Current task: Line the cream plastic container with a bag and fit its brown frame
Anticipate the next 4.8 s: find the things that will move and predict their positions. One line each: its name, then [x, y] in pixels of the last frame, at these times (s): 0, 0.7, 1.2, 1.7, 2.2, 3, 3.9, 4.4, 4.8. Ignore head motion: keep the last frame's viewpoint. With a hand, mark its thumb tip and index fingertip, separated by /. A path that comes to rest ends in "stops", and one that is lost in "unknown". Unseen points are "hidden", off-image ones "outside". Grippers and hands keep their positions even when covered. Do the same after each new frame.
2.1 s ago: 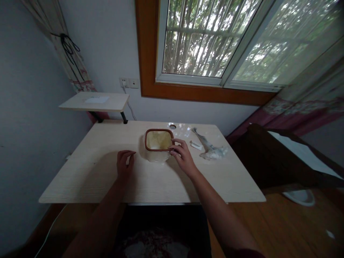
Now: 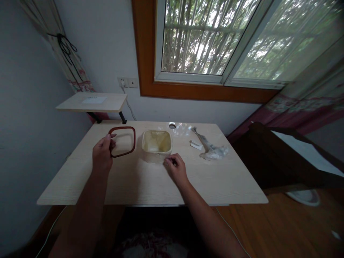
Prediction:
brown square frame: [122, 141] [112, 146] [107, 148] [105, 147] [112, 149] stops
right hand: [166, 160]/[167, 160] [166, 161]/[167, 161] [166, 161]/[167, 161] [167, 161]/[167, 161] [168, 161]/[168, 161] [168, 160]/[171, 154] [165, 163]/[170, 153] [165, 163]/[170, 155] [164, 165]/[167, 160]

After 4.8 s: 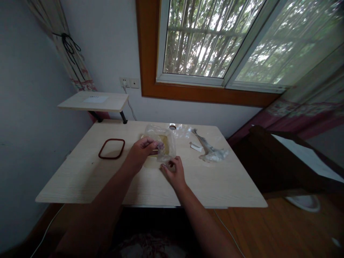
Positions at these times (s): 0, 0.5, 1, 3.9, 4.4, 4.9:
clear plastic bag: [160, 143] [162, 141] [170, 142] [143, 159] [139, 160] [147, 159]
cream plastic container: [155, 148] [156, 148] [152, 147] [184, 143] stops
left hand: [158, 142]/[156, 145] [152, 134]/[152, 137] [175, 141]/[171, 145] unknown
right hand: [164, 166]/[167, 161] [161, 172]/[162, 162] [162, 170]/[164, 163] [152, 162]/[154, 150] [149, 166]/[153, 154] [150, 167]/[154, 155]

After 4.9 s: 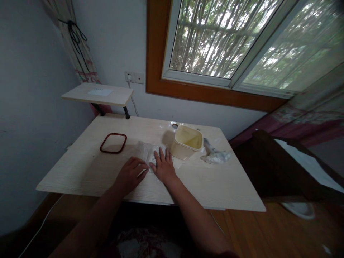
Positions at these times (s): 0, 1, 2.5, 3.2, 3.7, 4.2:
clear plastic bag: [149, 156] [145, 157] [146, 158] [142, 156] [140, 155] [138, 156]
left hand: [145, 170]/[148, 167] [126, 154]/[127, 156] [137, 136]/[136, 138] [128, 143]/[131, 135] [125, 134]/[122, 135] [108, 128]/[107, 126]

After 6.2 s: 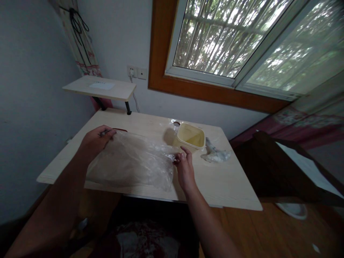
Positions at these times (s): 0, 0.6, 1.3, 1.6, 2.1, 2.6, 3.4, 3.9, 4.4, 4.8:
clear plastic bag: [133, 161] [135, 160] [136, 153] [137, 159] [139, 159] [137, 161] [136, 156] [135, 158] stops
left hand: [115, 131]/[114, 135] [117, 132]/[117, 131] [107, 127]/[111, 130] [122, 144]/[121, 144] [109, 145]/[115, 144] [109, 149]/[110, 146] [112, 140]/[111, 139] [108, 129]/[108, 125] [146, 148]/[146, 139] [132, 144]/[134, 137]
right hand: [181, 155]/[181, 148] [168, 156]/[175, 146] [160, 166]/[159, 164] [164, 167]/[163, 164] [169, 166]/[166, 158] [170, 167]/[166, 158] [155, 154]/[154, 144] [141, 161]/[141, 149] [155, 157]/[156, 147] [156, 158]/[157, 148]

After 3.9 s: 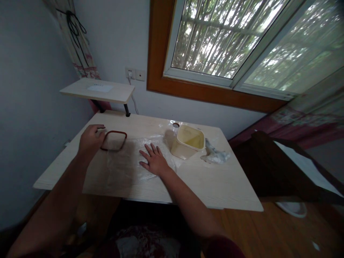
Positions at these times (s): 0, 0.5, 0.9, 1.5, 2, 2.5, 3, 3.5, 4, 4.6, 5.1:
brown square frame: [113, 141] [113, 141] [109, 141] [106, 141] [104, 128] [147, 151] [148, 151] [147, 154] [152, 150] [157, 147] [159, 147]
clear plastic bag: [135, 162] [138, 161] [136, 162] [137, 163] [137, 163] [137, 163] [137, 163] [136, 162] [131, 156] [128, 151] [118, 157]
left hand: [106, 132]/[107, 128] [146, 150]/[145, 142] [132, 147]/[133, 140] [103, 152]/[105, 149] [107, 140]/[108, 138] [141, 161]/[143, 162] [115, 148]/[111, 141] [117, 144]/[115, 139] [113, 132]/[113, 129] [129, 163]/[130, 161] [104, 155]/[107, 155]
right hand: [141, 164]/[141, 152] [155, 159]/[156, 150] [155, 160]/[157, 150] [156, 160]/[157, 150] [156, 160]/[157, 151] [157, 163]/[153, 155] [157, 164]/[153, 158] [157, 165]/[153, 161] [156, 165]/[155, 163] [160, 163]/[158, 161] [161, 162]/[158, 160]

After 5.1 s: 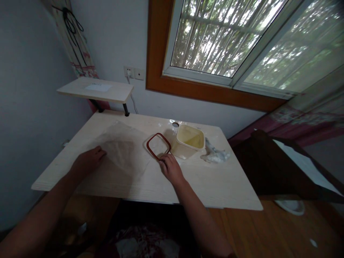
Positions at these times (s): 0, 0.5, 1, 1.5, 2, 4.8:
clear plastic bag: [117, 157] [113, 153] [106, 151] [104, 147] [104, 148] [104, 153]
left hand: [103, 155]/[106, 155] [99, 143]/[90, 131] [97, 134]/[96, 123] [130, 138]/[126, 138] [133, 143]/[132, 142] unknown
right hand: [161, 162]/[158, 160] [160, 163]/[158, 160] [160, 163]/[158, 160] [160, 163]/[158, 160] [160, 163]/[159, 160] [168, 166]/[163, 163]

